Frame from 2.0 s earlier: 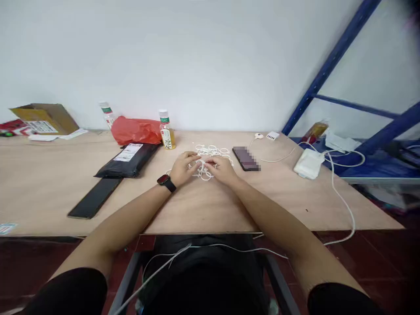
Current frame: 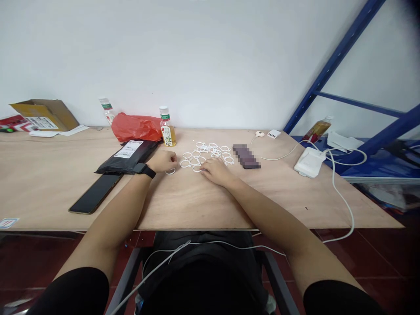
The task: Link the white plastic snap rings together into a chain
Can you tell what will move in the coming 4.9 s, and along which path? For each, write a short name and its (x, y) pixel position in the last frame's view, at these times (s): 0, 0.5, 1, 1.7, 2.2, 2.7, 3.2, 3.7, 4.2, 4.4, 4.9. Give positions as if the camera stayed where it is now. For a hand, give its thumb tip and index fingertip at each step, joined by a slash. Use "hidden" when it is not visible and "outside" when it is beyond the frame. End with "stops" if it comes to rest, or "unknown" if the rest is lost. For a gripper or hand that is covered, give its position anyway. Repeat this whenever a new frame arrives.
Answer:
white plastic snap ring: (197, 168) (197, 168) (198, 167) (199, 166) (199, 168) (199, 170) (195, 169) (180, 179) stops
left hand: (175, 163)/(174, 164) (183, 161)/(180, 163) (202, 167)/(202, 165) (201, 165)/(201, 165) (201, 165)/(199, 167) (202, 166)/(199, 168) (197, 162)/(195, 163) (186, 170)/(185, 173) (201, 169)/(201, 166) stops
right hand: (201, 171)/(199, 171) (203, 167)/(199, 165) (202, 166)/(198, 164) (202, 164)/(198, 162) (203, 163)/(199, 162) (202, 166)/(201, 168) (203, 162)/(200, 162) (205, 169)/(207, 167) (204, 166)/(202, 166) stops

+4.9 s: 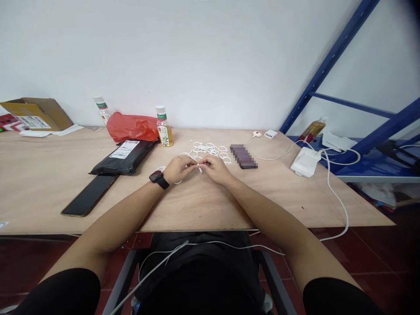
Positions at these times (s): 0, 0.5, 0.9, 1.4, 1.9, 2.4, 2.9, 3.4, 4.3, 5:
white plastic snap ring: (199, 169) (199, 167) (200, 174) (202, 179) stops
white plastic snap ring: hidden hidden (191, 161) (191, 162) (196, 164) (196, 169) (191, 172) (190, 177) (187, 181) (187, 181)
left hand: (199, 167)/(198, 167) (199, 165)/(198, 166) (188, 163)/(189, 159) (186, 164)/(189, 162) (199, 166)/(200, 164) (200, 165)/(199, 166) (195, 168)/(194, 169) (200, 176)/(200, 176) (200, 165)/(199, 166) (198, 163)/(198, 162)
right hand: (199, 165)/(199, 166) (200, 163)/(199, 164) (199, 169)/(199, 171) (199, 173)/(196, 173) (200, 165)/(196, 165) (200, 165)/(198, 167) (212, 160)/(209, 160) (204, 167)/(204, 164) (200, 164)/(198, 165) (201, 163)/(197, 160)

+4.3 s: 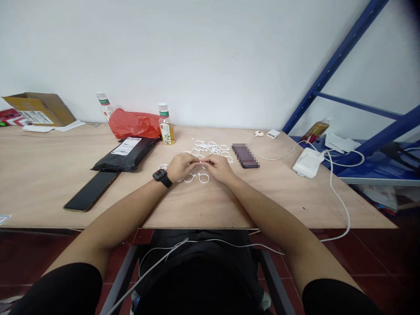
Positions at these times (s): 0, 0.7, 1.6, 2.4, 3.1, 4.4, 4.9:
white plastic snap ring: hidden hidden (222, 164) (214, 165) (211, 163) (200, 166) (199, 166)
right hand: (201, 163)/(199, 163) (202, 161)/(198, 158) (228, 161)/(222, 159) (221, 163)/(219, 164) (218, 156)/(216, 157) (203, 162)/(201, 163) (205, 161)/(202, 162)

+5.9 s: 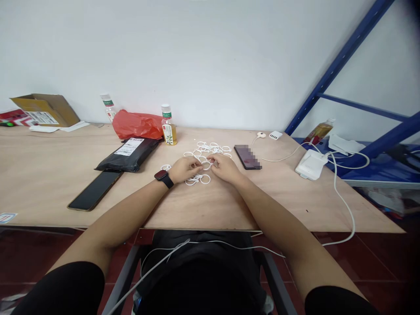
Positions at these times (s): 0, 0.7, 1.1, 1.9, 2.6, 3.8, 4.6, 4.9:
white plastic snap ring: (206, 164) (204, 165) (204, 167) (203, 165) (197, 166) hidden hidden hidden
white plastic snap ring: hidden hidden hidden hidden (218, 156) (218, 159) (209, 157) (203, 163)
right hand: (215, 166)/(206, 159) (205, 163)/(203, 163) (205, 163)/(201, 162) (204, 162)/(204, 162) (227, 157)/(223, 154) (220, 164)/(223, 165) (215, 160)/(215, 158) (205, 165)/(202, 163)

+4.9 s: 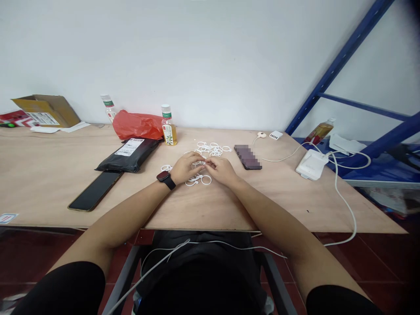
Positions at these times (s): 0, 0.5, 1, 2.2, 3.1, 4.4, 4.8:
white plastic snap ring: (203, 164) (202, 164) (202, 165) (203, 164) (217, 173) hidden hidden
left hand: (205, 167)/(206, 161) (205, 165)/(204, 160) (205, 164)/(204, 163) (204, 163)/(203, 162) (196, 164)/(196, 161) (198, 154)/(199, 153) (200, 156)/(199, 154)
right hand: (206, 165)/(203, 164) (207, 162)/(201, 160) (206, 162)/(203, 162) (206, 161)/(203, 161) (218, 161)/(216, 161) (207, 164)/(204, 165) (206, 165)/(203, 166)

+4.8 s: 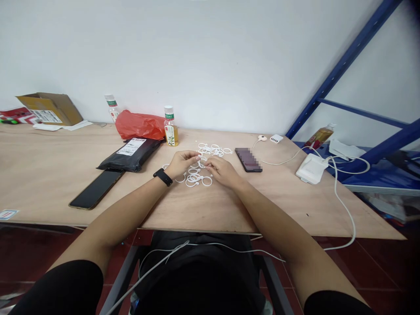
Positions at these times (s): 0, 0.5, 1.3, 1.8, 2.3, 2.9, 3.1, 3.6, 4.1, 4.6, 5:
white plastic snap ring: (202, 163) (204, 166) (205, 168) (205, 169) (205, 167) (214, 173) (215, 176) (217, 180) stops
left hand: (201, 157)/(200, 156) (206, 163)/(203, 164) (206, 166)/(204, 165) (205, 167)/(204, 167) (205, 165)/(204, 166) (204, 164)/(205, 163) (200, 162)/(200, 160) (200, 162)/(200, 161) (199, 162)/(199, 161) (202, 163)/(204, 163) (205, 166)/(206, 165)

